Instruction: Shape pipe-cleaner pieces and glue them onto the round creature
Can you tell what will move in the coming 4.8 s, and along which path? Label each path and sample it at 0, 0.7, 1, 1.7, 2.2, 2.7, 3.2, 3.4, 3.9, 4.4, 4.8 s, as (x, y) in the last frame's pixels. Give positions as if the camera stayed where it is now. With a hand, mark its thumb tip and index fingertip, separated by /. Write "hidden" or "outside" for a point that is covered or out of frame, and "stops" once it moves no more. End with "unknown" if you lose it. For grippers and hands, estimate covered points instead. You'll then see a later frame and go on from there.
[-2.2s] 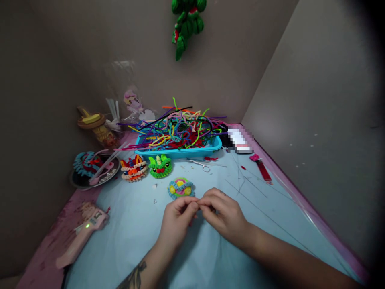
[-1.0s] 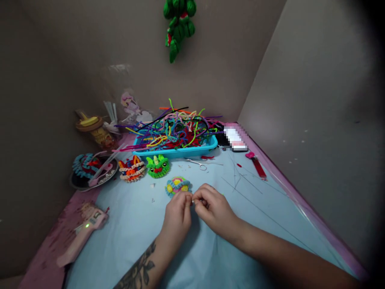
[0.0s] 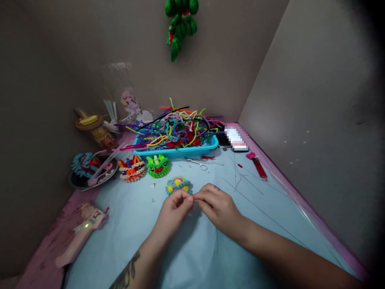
left hand: (194, 196)/(191, 207) (195, 200)/(195, 201) (193, 198)/(196, 206) (188, 195)/(186, 193) (193, 199)/(194, 205) (194, 196)/(193, 205) (196, 196)/(194, 202) (195, 195)/(194, 202) (195, 195)/(194, 202) (197, 199)/(194, 205) (196, 198)/(193, 207)
right hand: (198, 199)/(190, 200) (200, 201)/(196, 206) (200, 203)/(197, 208) (212, 174)/(219, 156) (204, 202)/(198, 201) (201, 202)/(190, 197) (201, 197)/(193, 196) (202, 197)/(192, 196) (200, 198)/(190, 195) (199, 199)/(193, 199) (199, 201)/(196, 203)

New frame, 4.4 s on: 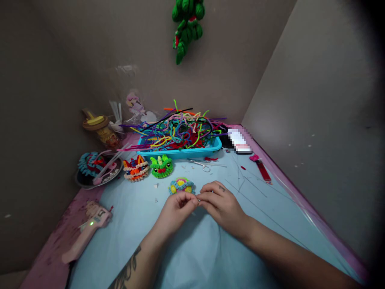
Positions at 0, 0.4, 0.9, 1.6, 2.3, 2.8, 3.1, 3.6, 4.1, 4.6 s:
right hand: (202, 200)/(196, 200) (203, 202)/(199, 203) (204, 203)/(203, 208) (207, 202)/(205, 209) (208, 200)/(210, 209) (208, 195)/(204, 191) (205, 203)/(197, 202) (203, 203)/(198, 207) (205, 200)/(200, 204) (207, 201)/(203, 200)

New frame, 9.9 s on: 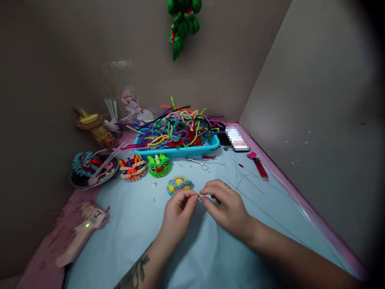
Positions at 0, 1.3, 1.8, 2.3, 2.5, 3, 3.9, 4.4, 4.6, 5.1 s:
small silvery bead-like craft piece: (199, 197) (197, 198) (195, 197) (195, 197) (197, 199) (200, 203) (199, 207) (199, 208) (200, 209) (201, 211)
left hand: (196, 196)/(198, 198) (194, 201)/(198, 203) (192, 200)/(196, 201) (192, 201)/(196, 202) (193, 201)/(197, 203) (197, 206)/(202, 210) (196, 209)/(201, 214) (194, 210)/(201, 212) (194, 210)/(201, 214) (195, 213)/(203, 217)
right hand: (207, 196)/(202, 196) (205, 196)/(199, 201) (210, 191)/(204, 194) (207, 193)/(213, 197) (204, 200)/(202, 200) (206, 202)/(202, 207) (206, 207)/(203, 212) (205, 208)/(201, 210) (205, 208)/(199, 212) (208, 209)/(201, 216)

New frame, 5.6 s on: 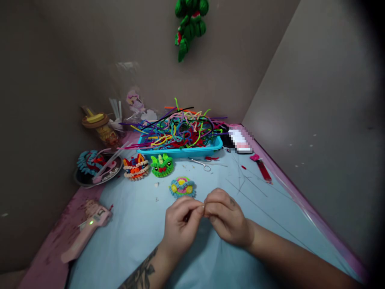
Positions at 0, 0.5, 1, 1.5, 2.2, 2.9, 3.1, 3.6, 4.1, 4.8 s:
small silvery bead-like craft piece: (204, 207) (205, 207) (196, 193) hidden hidden hidden hidden hidden hidden hidden
short thin dark wire: (257, 187) (257, 187) (257, 187) hidden hidden hidden hidden (212, 210) (199, 202) (199, 191)
left hand: (202, 208)/(207, 213) (201, 203)/(203, 210) (196, 195)/(195, 193) unknown
right hand: (212, 212)/(207, 218) (211, 209)/(206, 205) (212, 183)/(206, 183) (256, 159)/(248, 161) (255, 176)/(253, 176) (264, 187)/(259, 183) (284, 196)/(272, 186) (209, 193)/(207, 186) (202, 186)/(204, 188) (209, 191)/(204, 195)

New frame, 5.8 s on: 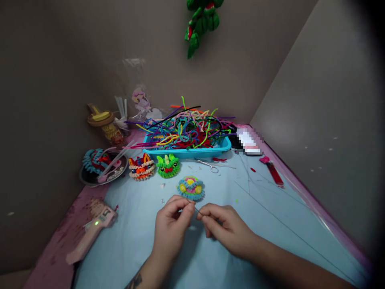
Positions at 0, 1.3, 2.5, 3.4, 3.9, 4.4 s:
small silvery bead-like craft piece: (194, 206) (186, 197) (187, 206) (191, 204) (197, 212) (195, 211)
left hand: (193, 204)/(195, 215) (183, 199)/(183, 198) (185, 207)/(189, 210) (193, 204)/(194, 209) (196, 210)/(200, 218) (191, 210)/(195, 213)
right hand: (203, 218)/(199, 224) (202, 214)/(198, 219) (198, 228)/(200, 236) (196, 224)/(198, 231) (197, 223)/(204, 233) (200, 228)/(200, 233)

